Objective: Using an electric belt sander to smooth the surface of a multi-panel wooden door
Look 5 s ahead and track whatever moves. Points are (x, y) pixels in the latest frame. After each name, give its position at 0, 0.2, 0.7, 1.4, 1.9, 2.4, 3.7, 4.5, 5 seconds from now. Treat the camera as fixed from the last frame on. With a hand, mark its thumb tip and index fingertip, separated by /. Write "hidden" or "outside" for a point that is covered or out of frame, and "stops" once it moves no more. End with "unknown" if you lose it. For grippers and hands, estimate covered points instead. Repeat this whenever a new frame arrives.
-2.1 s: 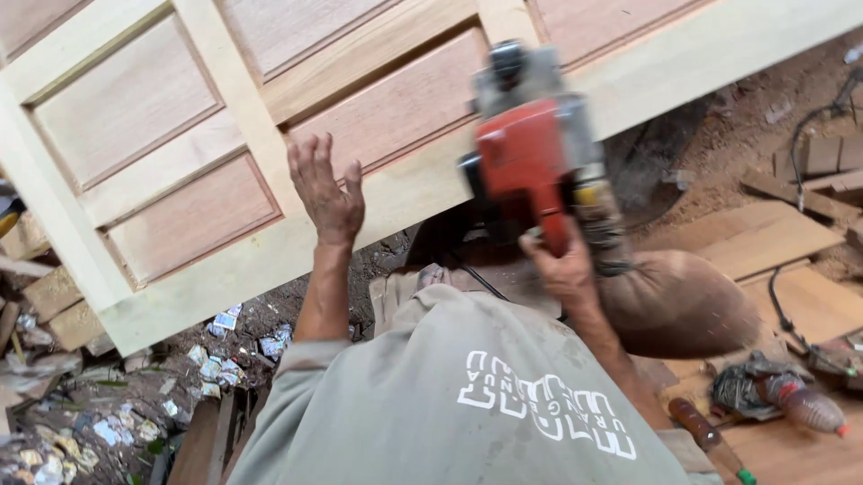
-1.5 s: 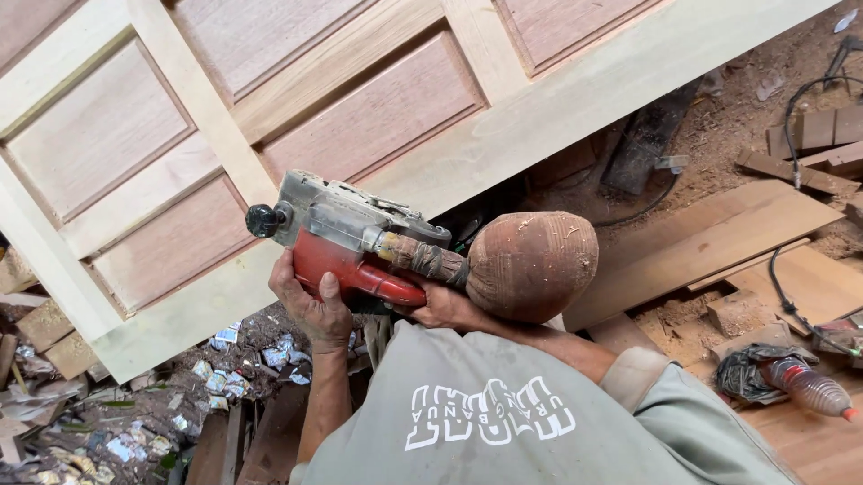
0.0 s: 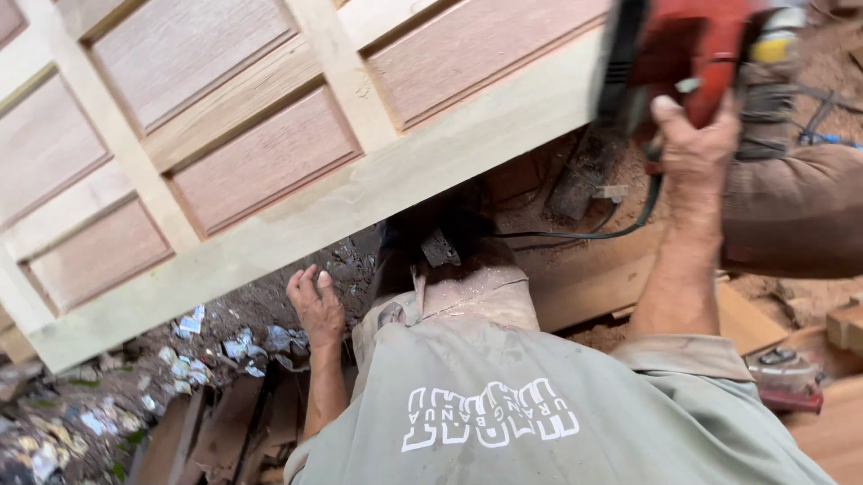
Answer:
red and grey electric belt sander with dust bag: (684, 40) (706, 38) (545, 78) (271, 225) (231, 255) (337, 188) (196, 272) (495, 96) (667, 71)
left hand: (323, 274)/(318, 267) (327, 294)/(323, 288) (324, 268)/(313, 258) (241, 300)/(216, 281) (239, 284)/(182, 269) (357, 216)/(296, 178) (199, 301)/(145, 282) (287, 257)/(266, 233) (278, 294)/(262, 280)
right hand: (661, 101)/(687, 91) (674, 99)/(701, 91) (536, 167)/(554, 139) (319, 285)/(323, 263) (297, 305)/(298, 282) (371, 262)/(375, 236) (244, 328)/(251, 299) (482, 183)/(518, 167) (663, 81)/(687, 81)

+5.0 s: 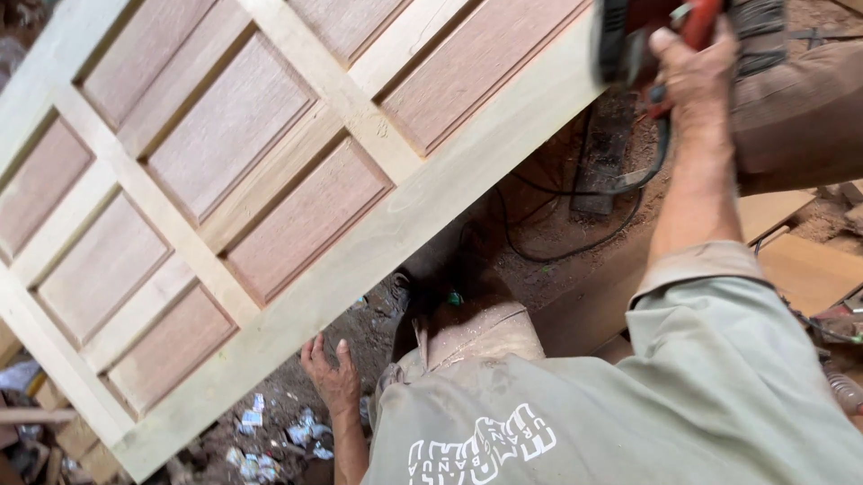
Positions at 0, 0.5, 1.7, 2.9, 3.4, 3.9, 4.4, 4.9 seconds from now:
red and grey electric belt sander with dust bag: (657, 24) (611, 59) (250, 350) (585, 32) (682, 19) (491, 183) (302, 301) (165, 409)
left hand: (340, 343)/(321, 335) (359, 385)/(352, 387) (275, 450)/(255, 448) (405, 279)/(382, 255) (388, 292)/(364, 271) (323, 372)/(292, 365) (266, 453)/(246, 452) (270, 480)/(254, 482)
right hand: (656, 34)/(680, 27) (649, 75)/(648, 90) (306, 392)/(307, 371) (579, 129)/(610, 116) outside (486, 189)/(501, 172) (337, 354)/(342, 337) (229, 441)/(224, 425)

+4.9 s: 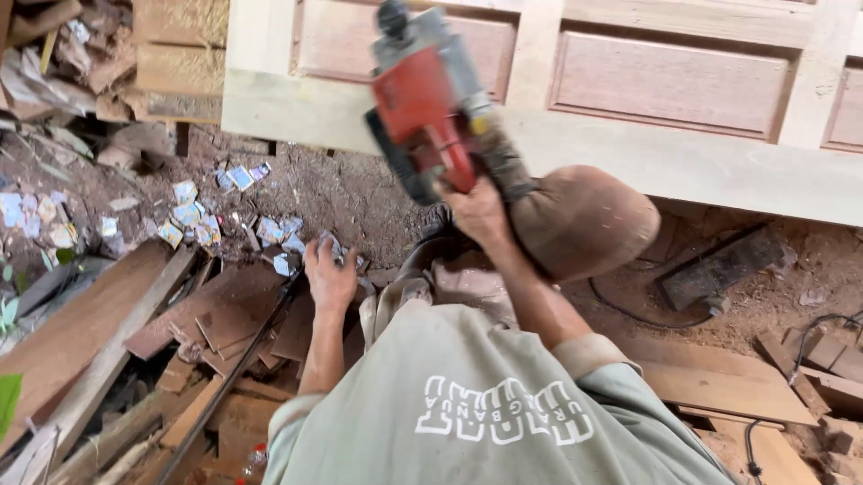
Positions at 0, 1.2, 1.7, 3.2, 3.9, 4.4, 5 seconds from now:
red and grey electric belt sander with dust bag: (421, 94) (745, 153) (715, 176) (226, 85) (493, 119) (436, 100) (227, 100)
left hand: (357, 252)/(333, 240) (389, 265)/(372, 263) (360, 264)/(344, 263) (196, 81)/(184, 47) (147, 124)/(138, 112) (158, 110)/(146, 101) (220, 23)/(212, 9)
right hand: (435, 187)/(445, 169) (686, 225)/(706, 224) (704, 227)/(732, 212) (245, 175)/(272, 157) (452, 192)/(487, 167) (403, 181)/(442, 149) (239, 184)/(262, 166)

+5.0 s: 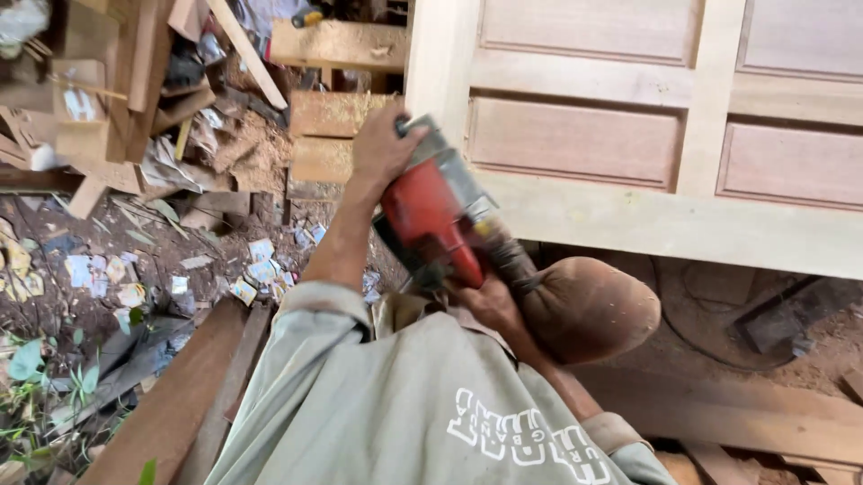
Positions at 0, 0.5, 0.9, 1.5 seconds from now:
red and grey electric belt sander with dust bag: (427, 201) (422, 246) (584, 298) (693, 427)
left hand: (430, 133)/(412, 116) (389, 189)/(376, 185) (608, 226)/(601, 218) (761, 383)/(783, 368)
right hand: (443, 283)/(454, 260) (468, 325)/(472, 289) (577, 391)/(591, 363) (658, 462)/(673, 458)

